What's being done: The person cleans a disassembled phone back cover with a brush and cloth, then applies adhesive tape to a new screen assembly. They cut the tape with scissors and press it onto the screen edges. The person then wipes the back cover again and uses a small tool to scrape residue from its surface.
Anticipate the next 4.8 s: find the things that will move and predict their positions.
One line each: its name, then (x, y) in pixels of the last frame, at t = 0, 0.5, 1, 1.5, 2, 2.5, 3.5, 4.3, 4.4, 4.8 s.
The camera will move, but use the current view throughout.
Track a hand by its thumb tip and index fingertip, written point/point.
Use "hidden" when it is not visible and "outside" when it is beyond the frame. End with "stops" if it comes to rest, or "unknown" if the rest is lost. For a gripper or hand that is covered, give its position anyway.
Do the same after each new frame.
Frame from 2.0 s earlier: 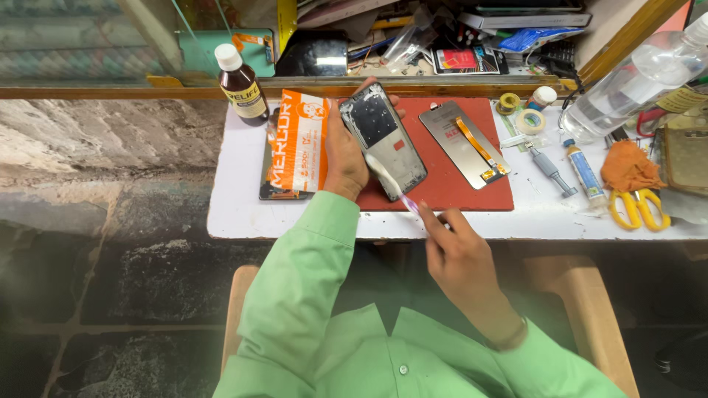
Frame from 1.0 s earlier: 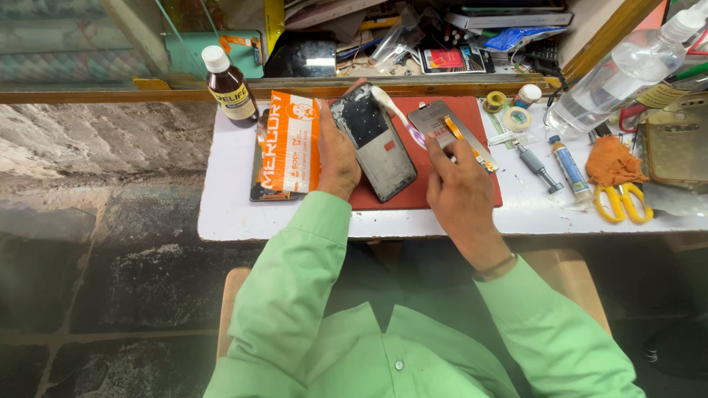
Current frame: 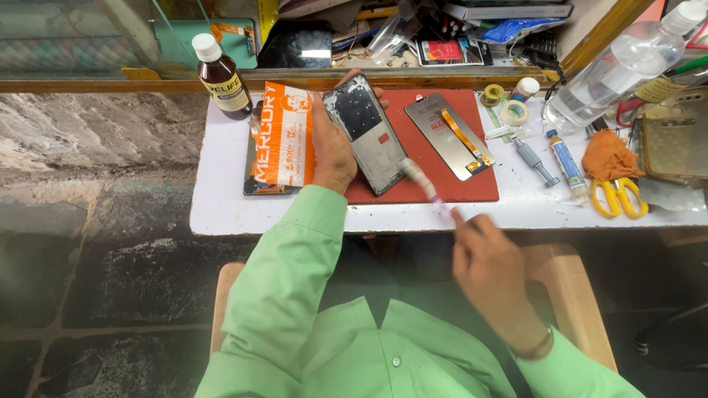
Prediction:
grey phone back cover frame: (366, 134) (312, 194) (296, 171) (287, 210) (295, 213) (247, 193) (353, 149) (362, 139) (366, 136) (374, 128)
purple and white toothbrush: (440, 206) (453, 323) (532, 145) (548, 140) stops
screen assembly with orange flex cable: (448, 136) (448, 136) (448, 136) (447, 128) (454, 127) (527, 97) (491, 100) (455, 112) (456, 113) (538, 48)
left hand: (308, 93)/(358, 72) (454, 264)/(447, 175) (265, 187)/(302, 128) (200, 170)/(273, 136) (224, 152)/(286, 142) (185, 123)/(239, 118) (340, 74)/(354, 91) (357, 88)/(358, 80) (363, 77)/(363, 68) (456, 282)/(462, 266)
right hand: (452, 246)/(440, 221) (493, 318)/(481, 309) (554, 165)/(554, 156) (450, 161)/(477, 125) (439, 150)/(486, 101) (550, 131)/(548, 109) (512, 141)/(508, 120) (457, 143)/(461, 121) (459, 143)/(462, 125) (455, 225)/(421, 185)

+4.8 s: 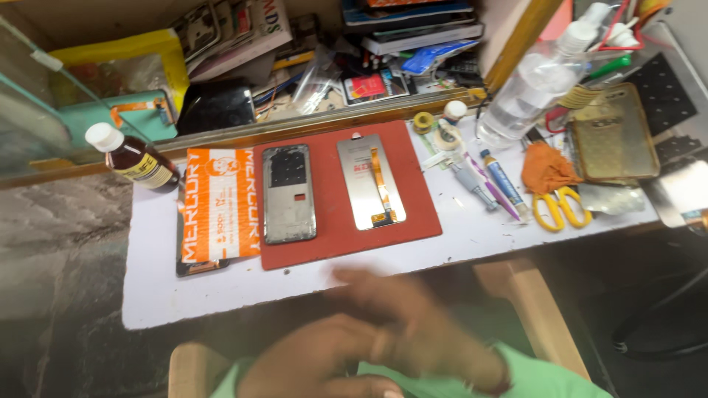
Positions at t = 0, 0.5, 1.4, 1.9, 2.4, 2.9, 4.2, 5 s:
purple and white toothbrush: (483, 177) (483, 177) (483, 177) (521, 200) (567, 228) (545, 213) (539, 211) (539, 211)
screen assembly with orange flex cable: (371, 181) (371, 181) (371, 181) (371, 181) (371, 181) (371, 181) (378, 213) (385, 253)
left hand: (387, 395)/(398, 366) (325, 280)/(323, 266) (363, 282)/(363, 270) (384, 293)/(384, 279) (370, 287)/(367, 273) (360, 289)/(357, 279) (378, 224)/(362, 200) (382, 200)/(390, 197)
right hand: (381, 326)/(346, 278) (585, 270)/(578, 240) (579, 200)/(588, 186) (480, 176)/(487, 153) (490, 176)/(489, 165) (461, 171)/(458, 161) (403, 209)/(424, 174) (412, 170)/(403, 147)

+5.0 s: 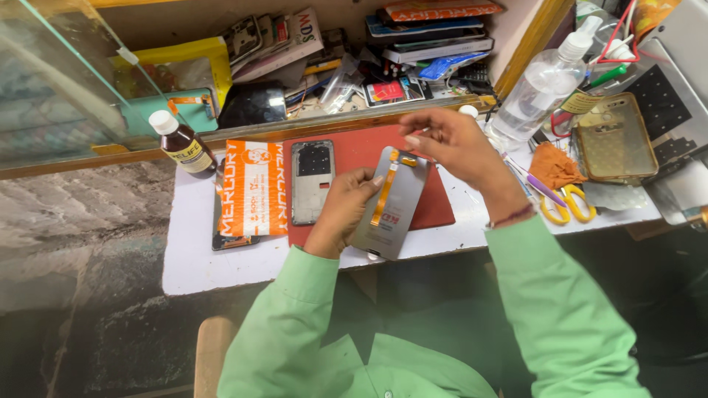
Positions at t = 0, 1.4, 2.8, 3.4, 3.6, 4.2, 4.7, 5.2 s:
blue adhesive liner strip: hidden (379, 126) hidden hidden (375, 156) hidden hidden (583, 236)
left hand: (383, 179)/(391, 177) (378, 144)/(382, 145) (381, 142)/(387, 138) (372, 129)/(380, 130) stops
right hand: (410, 148)/(402, 128) (396, 135)/(390, 132) (386, 135)/(385, 122) (382, 149)/(381, 139) (383, 162)/(384, 153) (507, 202)/(513, 195) (513, 207)/(520, 187) (393, 150)/(395, 132)

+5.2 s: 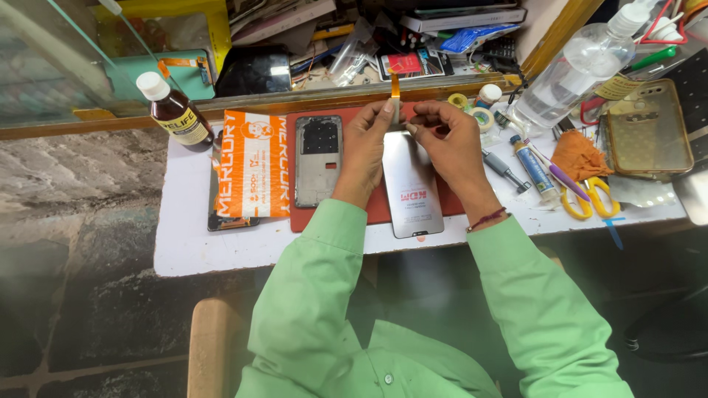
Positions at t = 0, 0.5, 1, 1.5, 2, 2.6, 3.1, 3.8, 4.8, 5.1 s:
left hand: (389, 105)/(398, 104) (387, 135)/(387, 110) (394, 144)/(388, 112) (405, 144)/(409, 130) (404, 140)/(411, 127) (405, 141)/(412, 128) (404, 142)/(412, 129) (401, 141)/(412, 129) (408, 121)/(418, 129) (406, 121)/(419, 131)
right hand: (411, 129)/(414, 110) (414, 122)/(408, 114) (405, 132)/(402, 121) (416, 132)/(415, 122) (417, 131)/(417, 123) (422, 135)/(416, 127) (423, 137)/(416, 128) (427, 141)/(418, 132) (424, 125)/(423, 120) (425, 133)/(423, 123)

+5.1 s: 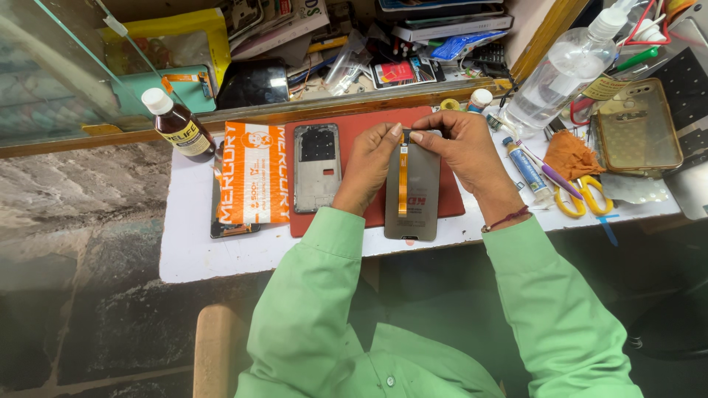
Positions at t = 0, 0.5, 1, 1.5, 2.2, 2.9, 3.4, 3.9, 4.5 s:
white tape roll: (475, 121) (475, 121) (475, 121) (475, 121) (431, 138) (425, 146) stops
left hand: (399, 126)/(412, 136) (417, 154)/(415, 129) (414, 156)/(412, 131) (401, 155)/(382, 122) (435, 168)/(422, 122) (430, 166)/(420, 128) (434, 165)/(425, 130) stops
right hand: (417, 138)/(416, 128) (421, 134)/(419, 124) (415, 139)/(417, 122) (476, 132)/(478, 119) (442, 155)/(434, 139) (435, 158)/(426, 146) (439, 157)/(426, 150) (441, 157)/(428, 146) (439, 162)/(429, 153)

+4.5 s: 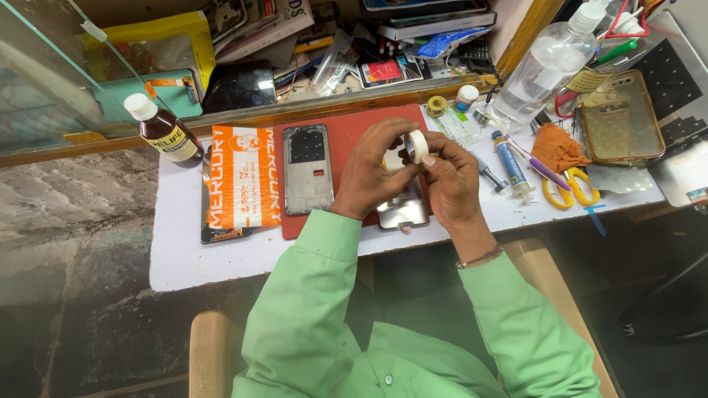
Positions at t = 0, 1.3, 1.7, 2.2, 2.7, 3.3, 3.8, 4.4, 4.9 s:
white tape roll: (416, 147) (430, 133) (428, 136) stops
left hand: (421, 166)/(414, 127) (411, 152)/(407, 121) (409, 146)/(410, 135) (409, 147)/(408, 139) (406, 147)/(399, 142) (411, 143)/(407, 138) (406, 142)/(407, 134) (407, 142)/(404, 139) (405, 146)/(402, 146)
right hand: (429, 158)/(418, 149) (424, 147)/(426, 132) (420, 151)/(424, 133) (418, 154)/(422, 139) (417, 156)/(419, 140) (421, 152)/(422, 137) (421, 148)/(422, 135) (415, 150)/(421, 137) (426, 155)/(425, 139)

